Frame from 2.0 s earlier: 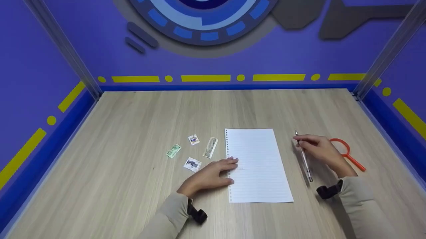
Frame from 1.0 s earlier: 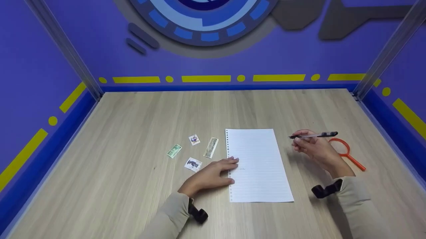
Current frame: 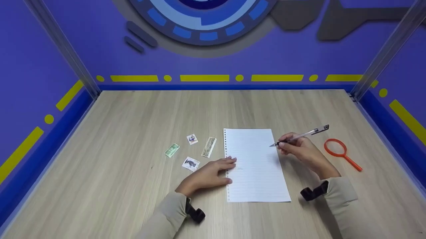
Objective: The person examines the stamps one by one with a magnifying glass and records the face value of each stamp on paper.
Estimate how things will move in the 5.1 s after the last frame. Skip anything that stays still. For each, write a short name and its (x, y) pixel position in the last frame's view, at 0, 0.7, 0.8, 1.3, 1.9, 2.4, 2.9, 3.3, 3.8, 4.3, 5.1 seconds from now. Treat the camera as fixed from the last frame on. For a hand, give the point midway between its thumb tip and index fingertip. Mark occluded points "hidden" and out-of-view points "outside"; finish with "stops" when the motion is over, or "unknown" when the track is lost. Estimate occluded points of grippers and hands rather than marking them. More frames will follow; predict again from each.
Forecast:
clear ballpoint pen with black grip: (300, 137) (286, 140) (285, 140) (282, 142) (276, 145) (271, 149) (271, 153) (271, 153) (270, 155) (274, 157) (275, 158)
right hand: (281, 146) (269, 151) (267, 152) (262, 154) (257, 157) (254, 161) (253, 163) (253, 164) (254, 166) (256, 167) (257, 167)

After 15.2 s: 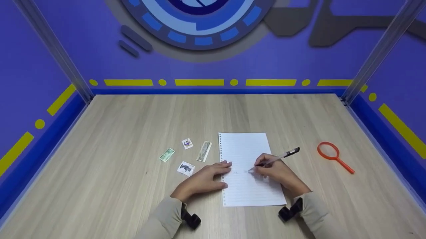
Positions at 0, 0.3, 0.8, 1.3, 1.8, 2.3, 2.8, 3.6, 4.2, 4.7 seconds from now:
clear ballpoint pen with black grip: (274, 160) (274, 160) (281, 157) (291, 153) (304, 150) (312, 150) (314, 153) (309, 160) (303, 166) (303, 166)
right hand: (257, 170) (257, 170) (263, 166) (272, 162) (284, 157) (292, 154) (295, 152) (299, 154) stops

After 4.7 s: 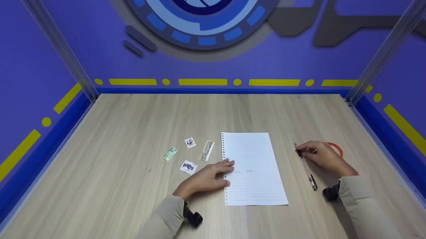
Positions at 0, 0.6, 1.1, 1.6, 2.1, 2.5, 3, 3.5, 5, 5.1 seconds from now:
orange magnifying glass: (339, 156) (339, 156) (339, 156) (339, 156) (338, 158) (337, 157) (333, 157) (330, 158) (264, 133) (258, 130)
left hand: (233, 177) (225, 163) (204, 149) (195, 146) stops
right hand: (302, 155) (306, 150) (317, 147) (325, 150) (337, 155) (337, 161) (336, 160) (331, 162) (267, 136) (261, 136)

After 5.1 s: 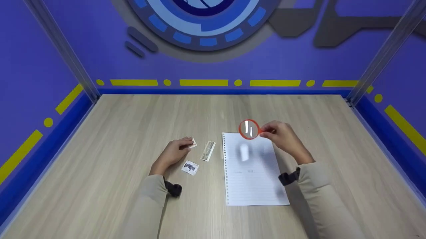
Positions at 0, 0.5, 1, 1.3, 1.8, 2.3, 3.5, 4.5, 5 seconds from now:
orange magnifying glass: (260, 131) (232, 135) (214, 141) (211, 144) (215, 144) (229, 137) (283, 133) (314, 147) (318, 152)
right hand: (262, 136) (235, 139) (217, 145) (214, 148) (218, 148) (232, 142) (286, 138) (315, 153) (318, 159)

